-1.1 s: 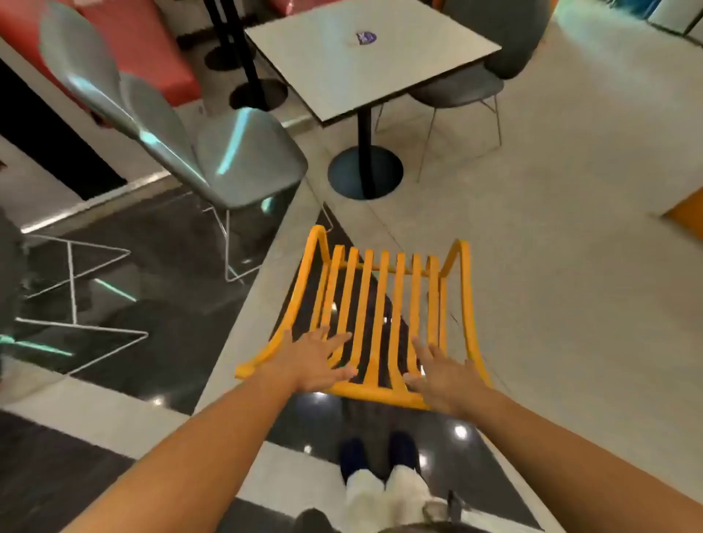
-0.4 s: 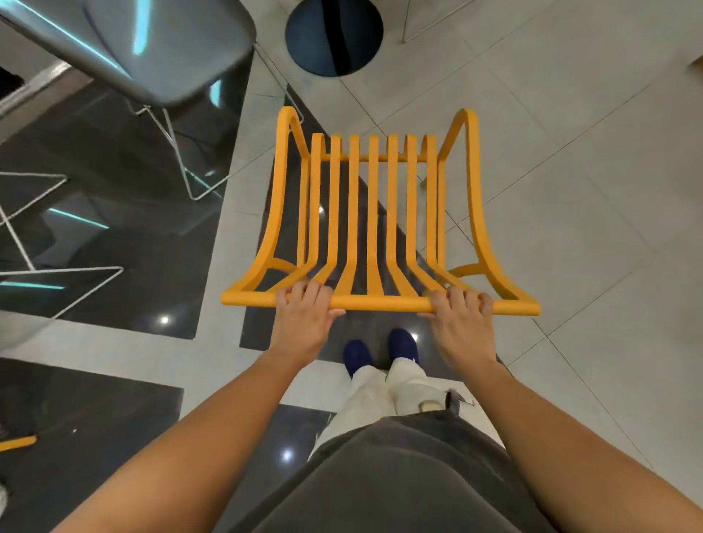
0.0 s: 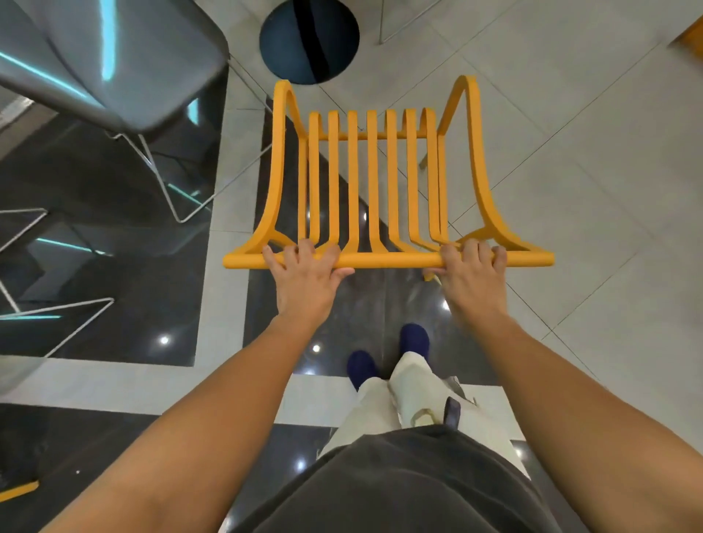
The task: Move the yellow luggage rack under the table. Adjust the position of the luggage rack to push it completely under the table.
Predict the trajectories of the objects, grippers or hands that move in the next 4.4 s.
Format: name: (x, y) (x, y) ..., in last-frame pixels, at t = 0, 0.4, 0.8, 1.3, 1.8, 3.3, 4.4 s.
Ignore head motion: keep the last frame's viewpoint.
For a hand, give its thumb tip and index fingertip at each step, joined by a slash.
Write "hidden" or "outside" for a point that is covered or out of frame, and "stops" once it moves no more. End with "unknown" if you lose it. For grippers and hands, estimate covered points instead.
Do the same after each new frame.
yellow slatted luggage rack: (376, 185) (387, 124) (391, 51) outside outside outside outside
left hand: (344, 269)/(329, 252) (340, 203)/(323, 196) (346, 130)/(329, 128) (340, 53)/(322, 58) outside/(310, 6) outside outside
right hand: (439, 263)/(454, 255) (443, 201)/(455, 193) (445, 119)/(456, 115) (433, 35)/(442, 31) outside outside outside

